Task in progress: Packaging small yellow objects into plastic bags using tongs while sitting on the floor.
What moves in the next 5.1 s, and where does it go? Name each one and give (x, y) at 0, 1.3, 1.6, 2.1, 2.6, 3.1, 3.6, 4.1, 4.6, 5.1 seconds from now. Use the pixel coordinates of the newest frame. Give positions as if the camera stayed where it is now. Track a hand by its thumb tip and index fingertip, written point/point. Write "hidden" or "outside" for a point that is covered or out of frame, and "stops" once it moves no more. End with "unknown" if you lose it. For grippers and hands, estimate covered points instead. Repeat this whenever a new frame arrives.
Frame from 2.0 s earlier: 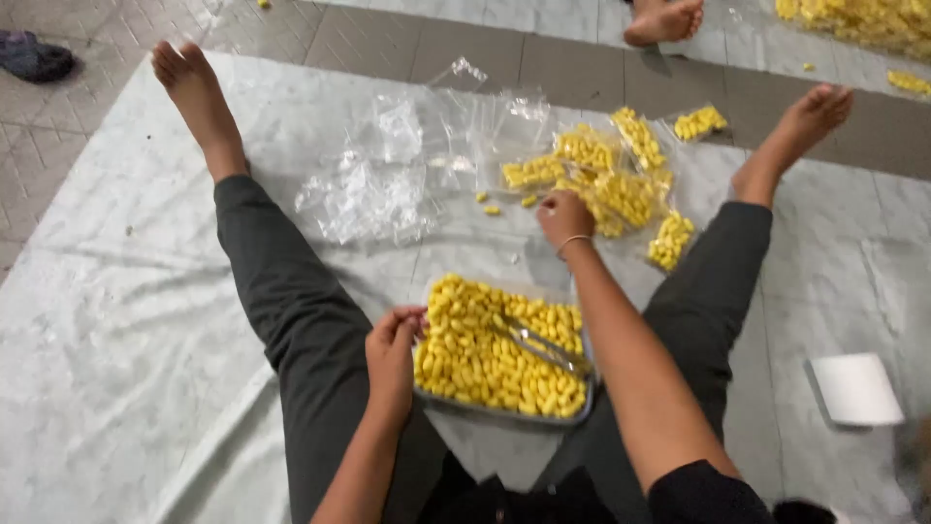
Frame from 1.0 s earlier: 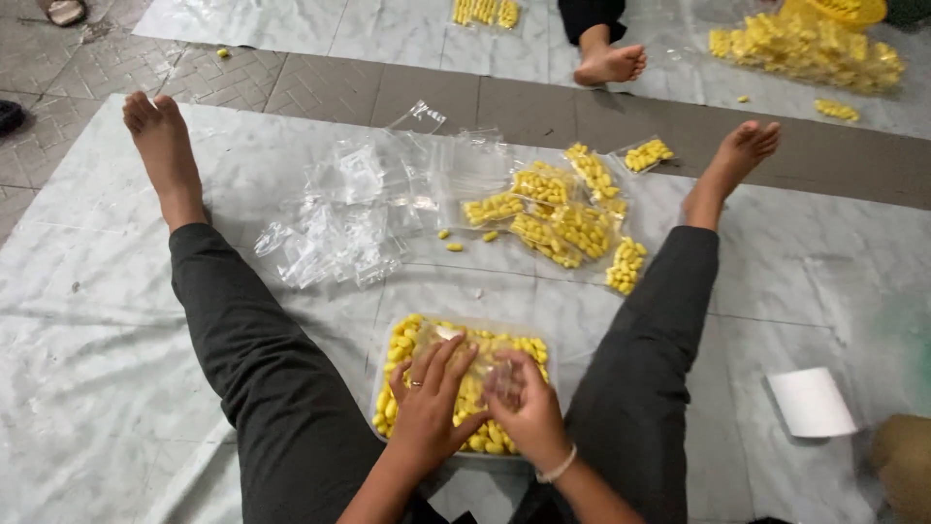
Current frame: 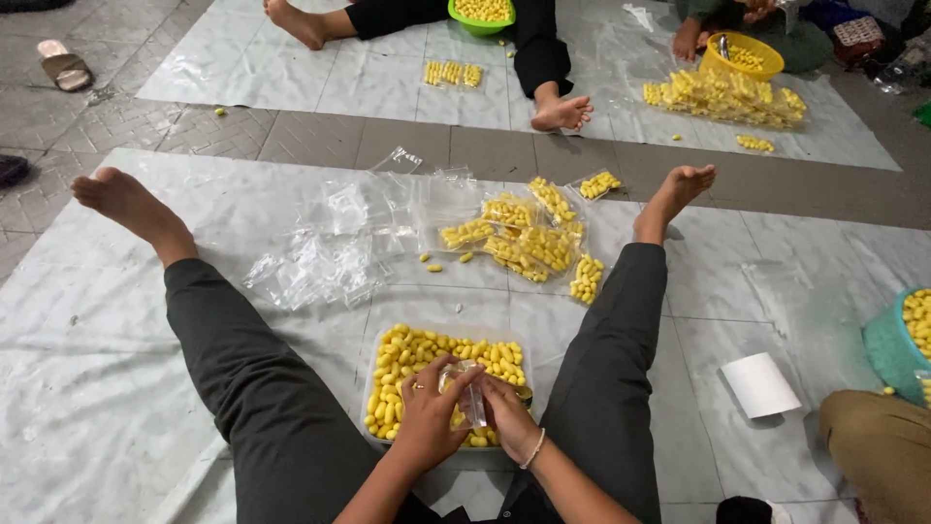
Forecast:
clear plastic bag: (463, 396) (431, 381) (413, 386) (369, 378) (363, 375) (371, 368) (371, 353) (389, 342) (403, 366) (406, 374)
metal tongs: (516, 393) (516, 393) (516, 393) (466, 371) (424, 411) (398, 401) (400, 394) (409, 387) (402, 395) (405, 398)
left hand: (469, 417)/(481, 368) (397, 359)/(403, 329) (410, 368)/(414, 345) (365, 358)/(385, 337) (362, 359)/(375, 342) (374, 356)/(387, 335) (373, 348)/(382, 323) (410, 367)/(410, 356) (387, 368)/(414, 328) (406, 360)/(408, 341)
right hand: (482, 375)/(458, 369) (446, 412)/(455, 408) (442, 415)/(449, 413) (501, 401)/(506, 377) (469, 435)/(469, 414) (452, 421)/(446, 435) (451, 425)/(452, 412) (464, 409)/(459, 408) (456, 416)/(458, 398) (443, 425)/(457, 398)

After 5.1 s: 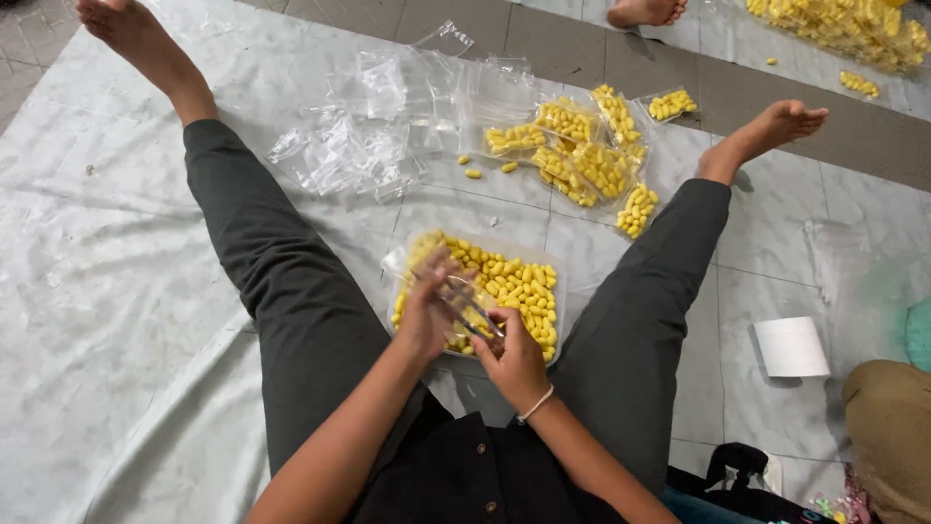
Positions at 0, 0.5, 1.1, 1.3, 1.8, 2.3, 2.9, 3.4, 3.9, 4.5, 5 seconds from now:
clear plastic bag: (439, 282) (440, 284) (453, 283) (446, 288) (368, 264) (381, 274) (387, 265) (398, 271) (417, 275) (438, 286) (416, 274)
metal tongs: (471, 314) (457, 314) (478, 298) (461, 309) (494, 329) (507, 328) (498, 327) (490, 319) (475, 328) stops
small yellow oval piece: hidden hidden hidden hidden hidden hidden (460, 310) (433, 290) (417, 301) (422, 294) (427, 288)
left hand: (442, 268)/(444, 248) (446, 269)/(447, 248) (476, 287)/(468, 251) (470, 291)/(471, 261) (373, 249)/(375, 229) (377, 255)/(391, 237) (384, 249)/(395, 237) (398, 259)/(412, 244) (406, 264)/(426, 257) (428, 273)/(449, 262) (404, 261)/(416, 236)
right hand: (471, 337)/(489, 314) (466, 342)/(484, 326) (487, 327)/(506, 322) (469, 336)/(489, 329) (514, 352)/(511, 325) (519, 349)/(522, 324) (505, 342)/(510, 338) (510, 339)/(510, 320) (495, 348)/(496, 326) (490, 344)/(495, 319) (497, 347)/(499, 317)

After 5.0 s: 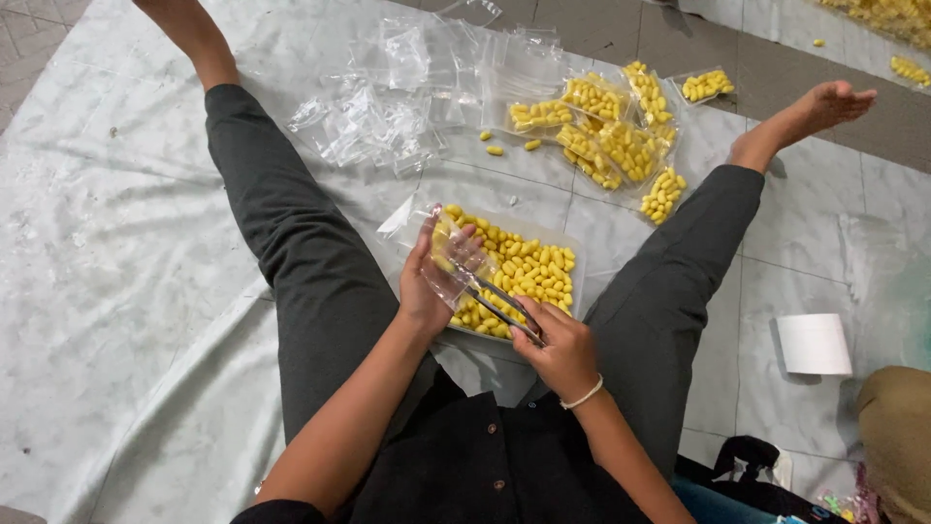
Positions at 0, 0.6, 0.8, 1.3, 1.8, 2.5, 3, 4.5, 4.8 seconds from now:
clear plastic bag: (433, 250) (473, 260) (476, 270) (461, 258) (473, 268) (474, 270) (438, 245) (426, 246) (423, 244)
metal tongs: (496, 304) (500, 282) (501, 291) (514, 292) (504, 290) (508, 296) (567, 277) (541, 273) (536, 269)
small yellow oval piece: (444, 265) (441, 262) (440, 261) (438, 259) hidden hidden (377, 239) hidden hidden
left hand: (422, 237)/(435, 212) (458, 251)/(487, 224) (451, 245)/(484, 227) (430, 235)/(461, 215) (450, 248)/(482, 229) (453, 252)/(490, 233) (405, 227)/(432, 207) (395, 229)/(421, 215) (394, 227)/(418, 214)
right hand: (511, 328)/(516, 298) (519, 304)/(519, 286) (520, 311)/(522, 294) (531, 317)/(531, 288) (522, 314)/(533, 294) (529, 315)/(540, 302) (584, 299)/(588, 278) (537, 292)/(559, 286) (530, 289)/(550, 282)

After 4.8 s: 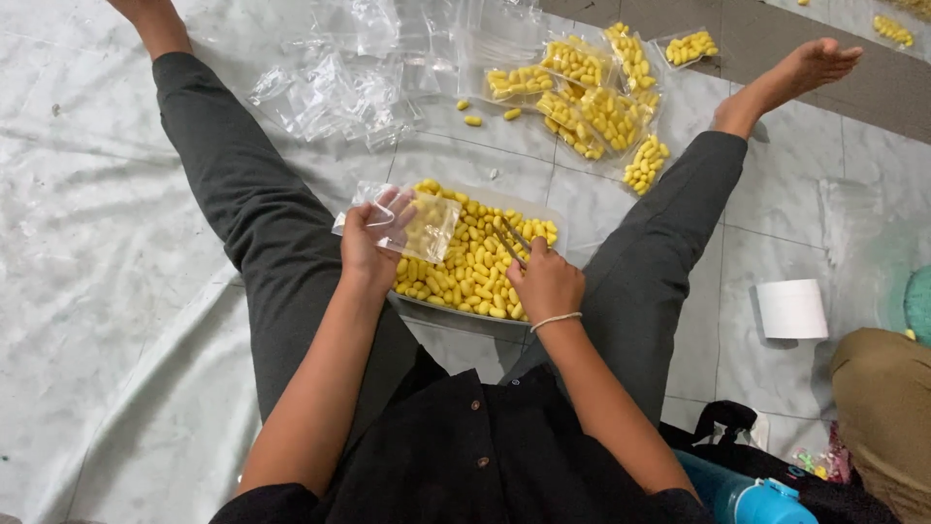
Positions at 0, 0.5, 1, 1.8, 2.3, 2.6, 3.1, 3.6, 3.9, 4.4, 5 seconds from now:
clear plastic bag: (399, 223) (341, 205) (343, 203) (359, 203) (372, 211) (398, 220) (412, 219) (425, 218) (436, 220) (431, 220) (426, 218)
metal tongs: (518, 245) (446, 268) (447, 245) (495, 252) (509, 260) (523, 262) (533, 261) (538, 256) (538, 267) (536, 264) (551, 258)
small yellow oval piece: hidden hidden hidden hidden hidden hidden hidden (373, 220) (394, 227) (381, 223) (366, 220)
left hand: (367, 206)/(393, 191) (305, 200)/(323, 191) (305, 198)/(326, 189) (322, 194)/(340, 189) (340, 199)/(358, 194) (363, 206)/(382, 199) (373, 201)/(401, 181) (398, 201)/(424, 177) (418, 207)/(443, 183) (403, 207)/(426, 183) (386, 202)/(408, 178)
right hand: (512, 266)/(532, 258) (455, 286)/(467, 268) (445, 260)/(459, 246) (501, 268)/(511, 253) (510, 279)/(519, 259) (539, 282)/(541, 260) (552, 283)/(553, 257) (554, 274)/(557, 256) (556, 286)/(557, 268) (553, 282)/(555, 265) (570, 272)/(572, 260)

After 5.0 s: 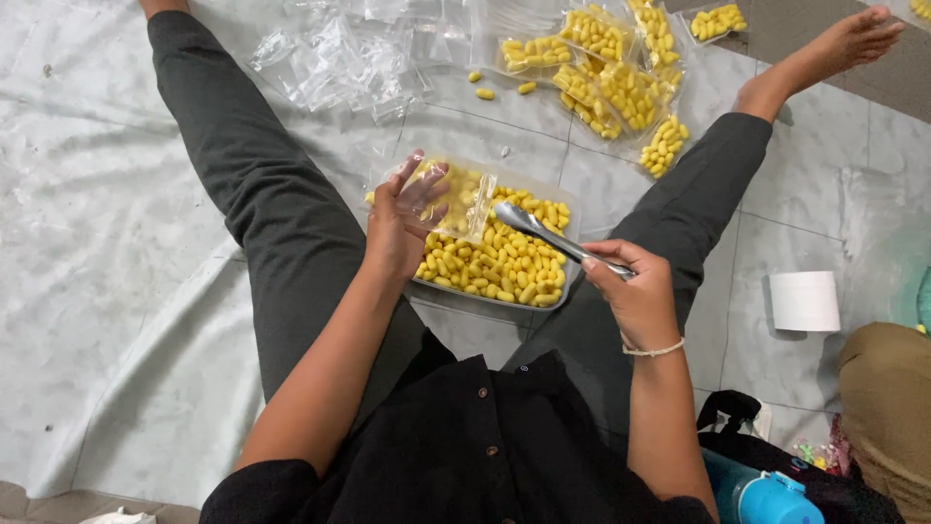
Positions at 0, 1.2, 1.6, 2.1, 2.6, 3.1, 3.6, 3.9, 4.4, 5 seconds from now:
clear plastic bag: (433, 196) (426, 193) (428, 194) (432, 195) (434, 194) (436, 204) (435, 200) (431, 199) (449, 215) (445, 215)
metal tongs: (563, 243) (572, 243) (553, 246) (558, 242) (555, 244) (549, 251) (548, 246) (545, 246) (516, 239) (483, 237)
small yellow oval piece: (371, 196) (366, 195) (370, 195) (371, 196) (373, 196) (379, 197) (374, 197) (370, 197) (397, 201) (407, 199)
left hand: (392, 178)/(415, 154) (386, 176)/(412, 155) (392, 178)/(418, 156) (392, 177)/(418, 155) (393, 177)/(420, 154) (402, 181)/(430, 157) (394, 181)/(420, 156) (392, 179)/(415, 154) (422, 187)/(454, 166) (437, 206)/(438, 169)
right hand: (583, 258)/(584, 246) (592, 261)/(593, 243) (571, 264)/(573, 249) (578, 261)/(579, 248) (575, 262)/(578, 249) (567, 264)/(568, 251) (562, 267)/(566, 249) (561, 265)/(565, 250) (531, 262)/(534, 242) (493, 270)/(510, 245)

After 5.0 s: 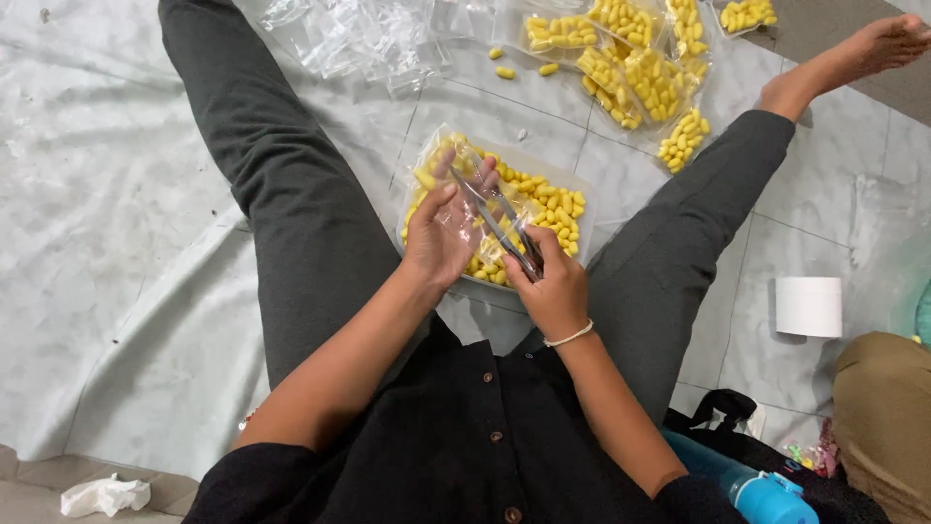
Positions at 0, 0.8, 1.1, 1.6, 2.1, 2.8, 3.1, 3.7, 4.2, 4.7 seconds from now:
clear plastic bag: (463, 196) (405, 185) (421, 185) (447, 209) (415, 189) (409, 178) (416, 178) (427, 187) (445, 192) (452, 190)
metal tongs: (499, 223) (534, 256) (504, 260) (486, 247) (572, 254) (545, 266) (504, 253) (479, 235) (485, 217) (496, 224)
small yellow oval piece: (425, 178) (360, 167) (377, 164) (378, 163) (380, 161) (379, 161) (384, 164) (392, 164) (416, 164) (416, 164)
small yellow oval piece: hidden hidden hidden hidden hidden hidden (440, 211) (415, 164) (425, 147) (435, 148)
left hand: (457, 187)/(457, 148) (385, 160)/(390, 139) (401, 166)/(409, 141) (448, 186)/(473, 166) (349, 156)/(424, 136) (347, 161)/(419, 131) (352, 162)/(428, 131) (402, 164)/(430, 131) (426, 166)/(457, 130) (423, 166)/(468, 142)
right hand: (507, 257)/(526, 233) (542, 277)/(556, 255) (515, 281)/(526, 258) (501, 285)/(505, 250) (586, 284)/(589, 254) (565, 299)/(565, 267) (521, 281)/(519, 250) (495, 271)/(508, 229) (496, 252)/(516, 235) (513, 257)/(535, 233)

